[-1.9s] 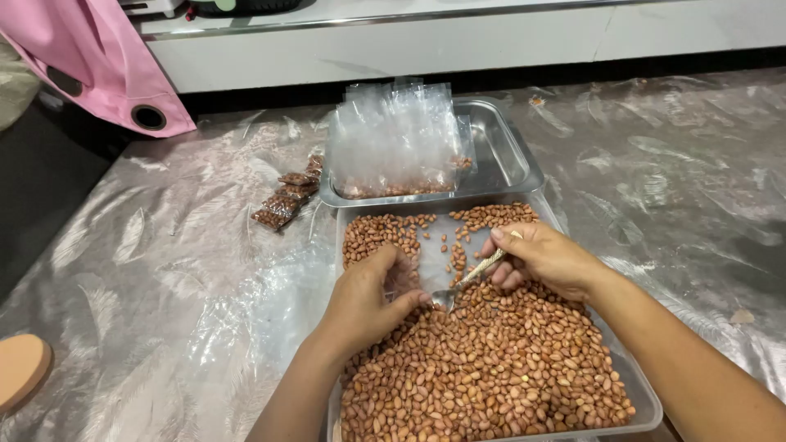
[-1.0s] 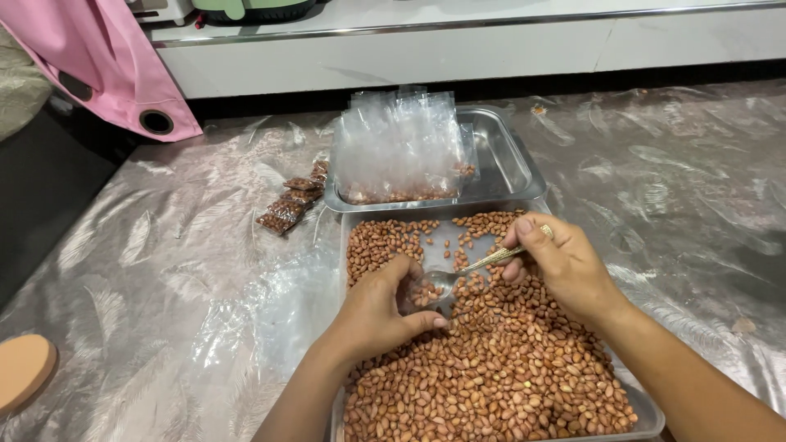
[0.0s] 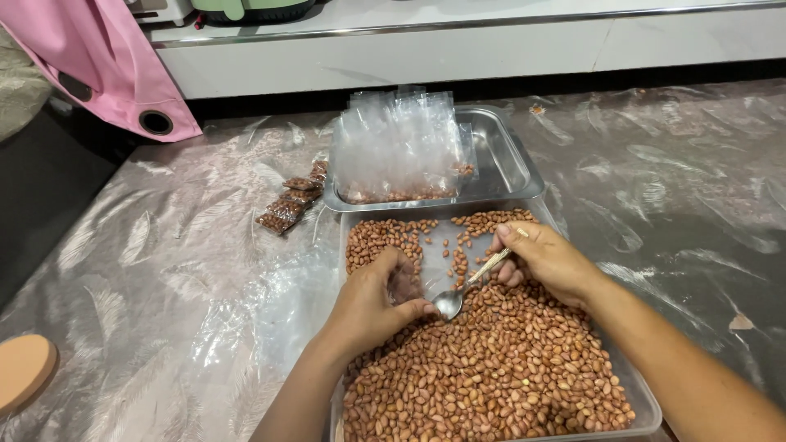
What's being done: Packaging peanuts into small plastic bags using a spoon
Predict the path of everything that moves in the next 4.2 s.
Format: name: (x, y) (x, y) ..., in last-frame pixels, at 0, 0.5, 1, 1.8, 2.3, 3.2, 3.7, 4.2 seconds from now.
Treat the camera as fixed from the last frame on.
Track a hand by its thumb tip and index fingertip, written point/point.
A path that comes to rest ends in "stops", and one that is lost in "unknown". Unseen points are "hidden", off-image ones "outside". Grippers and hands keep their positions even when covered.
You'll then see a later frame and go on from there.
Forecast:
metal spoon with gold handle: (476, 275) (503, 242) (474, 234) (485, 305) stops
small clear plastic bag: (409, 289) (411, 293) (412, 297) (444, 328) (449, 303) (488, 197) (465, 160) (450, 162)
left hand: (429, 313)/(409, 278) (430, 317)/(411, 281) (422, 307)/(417, 279) (448, 334)/(449, 297) (448, 319)/(427, 303) (439, 287)/(430, 275) (441, 294)/(436, 290) (433, 292)/(435, 287)
right hand: (503, 223)/(493, 247) (561, 184)/(545, 207) (550, 211)/(520, 225) (509, 294)/(492, 257) (481, 308)/(463, 246) (514, 213)/(507, 211) (479, 170)/(490, 158) (470, 176)/(470, 172)

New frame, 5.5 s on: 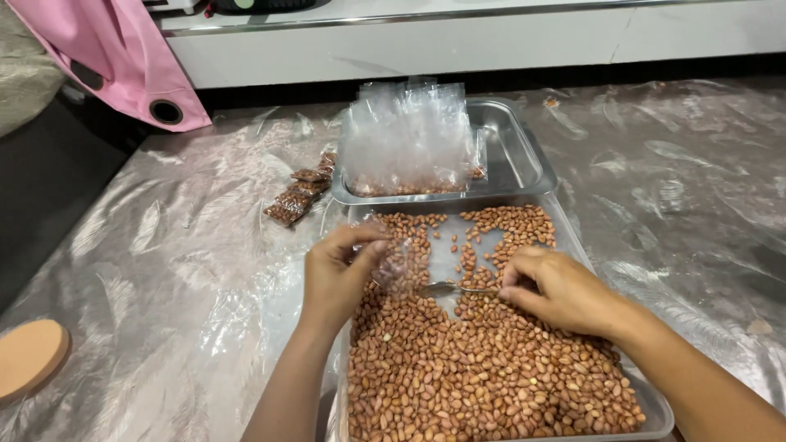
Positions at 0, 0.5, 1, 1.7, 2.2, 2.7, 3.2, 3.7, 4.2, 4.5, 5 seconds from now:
metal spoon with gold handle: (473, 290) (486, 270) (490, 272) (499, 250) (525, 204) (479, 312) stops
small clear plastic bag: (391, 258) (401, 243) (411, 265) (435, 283) (419, 283) (431, 287) (456, 299) (461, 304) (492, 148) (485, 164) (469, 163)
left hand: (386, 247)/(388, 242) (393, 251)/(400, 247) (396, 279)/(398, 255) (414, 290)/(423, 271) (408, 272)/(411, 249) (427, 290)/(417, 283) (464, 324)/(455, 309) (455, 309)/(455, 291) (443, 285)/(439, 262) (447, 285)/(444, 265) (407, 266)/(416, 264)
right hand: (510, 295)/(513, 291) (526, 235)/(510, 244) (535, 231)/(516, 239) (545, 223)/(529, 229) (582, 197)/(563, 192) (505, 310)/(493, 310) (481, 304)/(470, 307) (477, 313)/(468, 313) (509, 153)/(509, 154) (484, 172)/(491, 178) (479, 170)/(490, 158)

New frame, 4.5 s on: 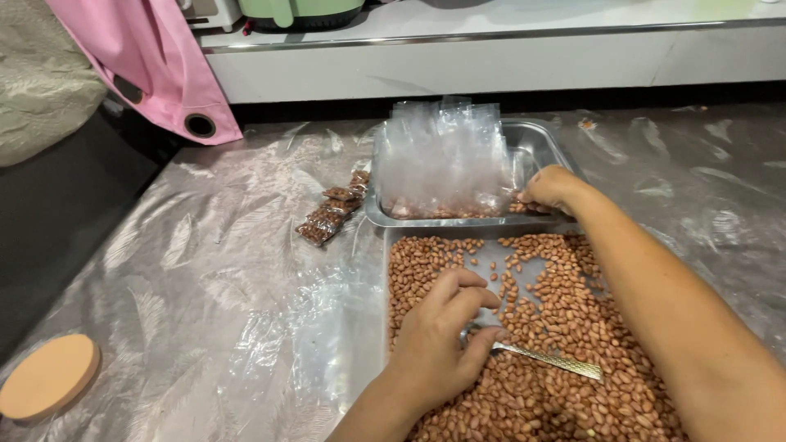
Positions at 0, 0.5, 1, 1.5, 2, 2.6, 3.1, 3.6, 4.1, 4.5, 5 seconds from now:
metal spoon with gold handle: (531, 354) (531, 354) (531, 354) (531, 355) (557, 298) (553, 323) (548, 354) (559, 330) (556, 327) (574, 313) (575, 307)
small clear plastic bag: hidden hidden hidden (345, 301) (390, 277) (451, 333) (463, 347) (459, 328) (462, 354) (470, 348) (473, 338)
left hand: (499, 332)/(495, 310) (450, 304)/(461, 303) (359, 300)/(338, 289) (331, 297)/(338, 296) (369, 265)/(368, 252) (414, 331)/(441, 320) (451, 340)/(454, 337) (455, 311)/(476, 289) (461, 330)/(479, 305) (470, 335)/(478, 308) (483, 352)/(487, 321)
right hand: (520, 199)/(527, 205) (517, 198)/(528, 185) (551, 356)/(550, 345) (561, 351)/(560, 354) (620, 257)/(589, 259) (598, 273)/(574, 288) (597, 305)/(583, 332) (613, 265)/(596, 282) (613, 267)/(594, 279) (639, 258)/(623, 270) (663, 258)/(642, 270)

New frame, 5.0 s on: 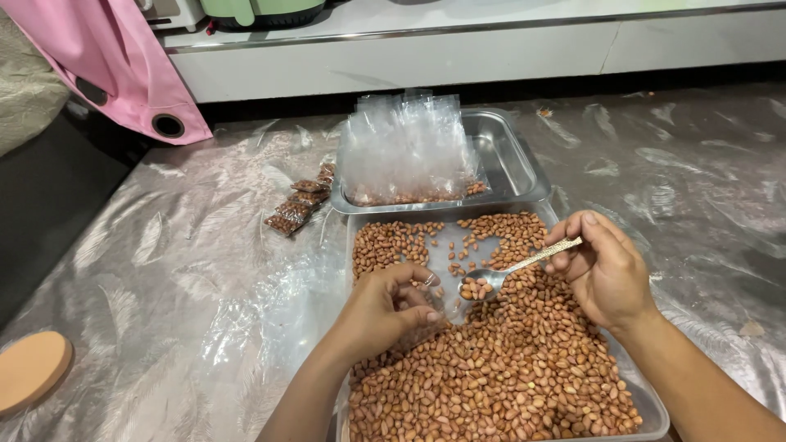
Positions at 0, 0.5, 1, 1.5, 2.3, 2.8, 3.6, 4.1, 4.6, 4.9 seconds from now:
metal spoon with gold handle: (516, 266) (506, 268) (512, 228) (490, 319) stops
small clear plastic bag: (427, 301) (447, 306) (429, 300) (427, 278) (446, 281) (481, 207) (478, 169) (480, 174) (491, 167) (481, 174)
left hand: (436, 313)/(440, 285) (442, 323)/(447, 275) (428, 294)/(427, 257) (423, 277)/(416, 262) (439, 295)/(438, 294) (442, 285)/(431, 254) (441, 289)/(438, 270) (417, 278)/(424, 261) (409, 271)/(415, 256) (410, 273)/(417, 258)
right hand: (592, 218)/(575, 230) (571, 229)/(553, 243) (592, 219)/(567, 226) (510, 295)/(501, 308) (456, 306)/(443, 303) (494, 229)/(491, 223) (475, 187)/(478, 183) (481, 192)/(497, 164) (505, 166)/(507, 164) (482, 176)/(481, 175)

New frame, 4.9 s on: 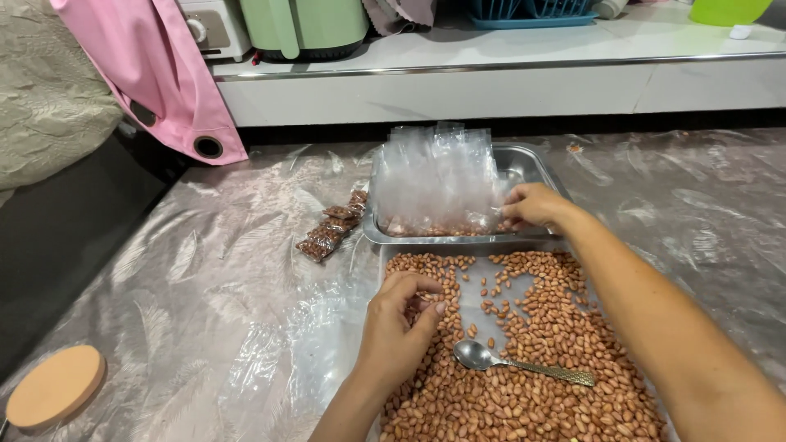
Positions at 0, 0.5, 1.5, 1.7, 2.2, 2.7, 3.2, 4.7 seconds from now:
metal spoon with gold handle: (521, 365) (521, 365) (521, 365) (520, 368) (528, 319) (553, 311) (553, 311) (563, 315)
small clear plastic bag: hidden hidden hidden hidden (380, 292) (458, 355) (479, 386) (471, 358)
small clear plastic bag: hidden hidden hidden hidden (384, 306) (480, 380) (495, 408) (470, 409)
left hand: (435, 311)/(443, 296) (437, 314)/(441, 300) (364, 336)/(346, 318) (356, 331)/(352, 327) (377, 283)/(374, 253) (424, 344)/(446, 315) (460, 394)/(481, 386) (453, 343)/(457, 331)
right hand: (505, 211)/(504, 210) (509, 223)/(515, 228) (536, 361)/(543, 353) (541, 380)/(551, 377) (565, 300)/(548, 296) (599, 269)/(574, 285) (597, 270)/(572, 286) (616, 266)/(601, 287)

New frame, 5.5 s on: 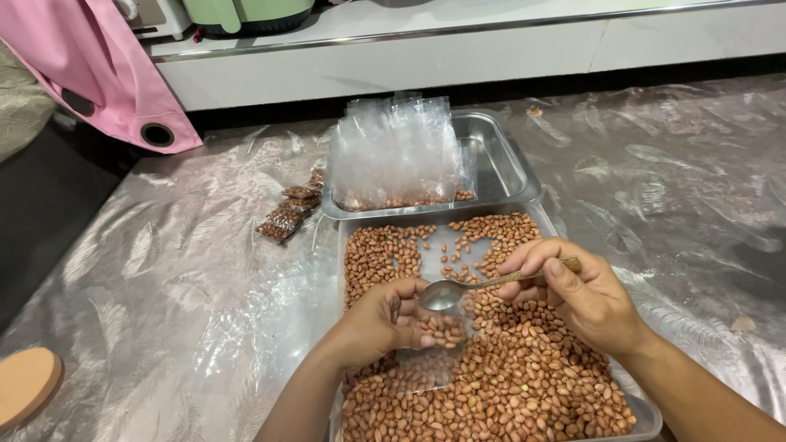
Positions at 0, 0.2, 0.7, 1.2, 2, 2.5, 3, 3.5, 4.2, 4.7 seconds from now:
metal spoon with gold handle: (494, 281) (520, 248) (485, 300) (494, 330) (494, 330) (494, 330) (494, 330) (494, 330) (490, 329) (525, 234)
small clear plastic bag: (440, 323) (441, 319) (423, 300) (434, 309) (441, 301) (509, 131) (476, 178) (470, 179) stops
small clear plastic bag: (424, 371) (424, 371) (424, 371) (424, 371) (424, 371) (424, 371) (424, 371) (433, 357) (406, 293) (391, 272)
left hand: (426, 342)/(445, 300) (426, 328)/(437, 291) (412, 297)/(409, 278) (426, 312)/(425, 290) (441, 314)/(441, 312) (426, 293)/(426, 269) (383, 299)/(416, 272) (387, 351)/(434, 339) (399, 293)/(407, 258) (375, 261)/(383, 259)
right hand: (548, 265)/(526, 275) (591, 222)/(566, 236) (521, 273)/(499, 282) (479, 315)/(462, 308) (458, 309)/(452, 311) (517, 150)/(513, 148) (471, 196)/(477, 195) (470, 202)/(484, 175) (517, 338)/(518, 332) (559, 248)/(551, 236)

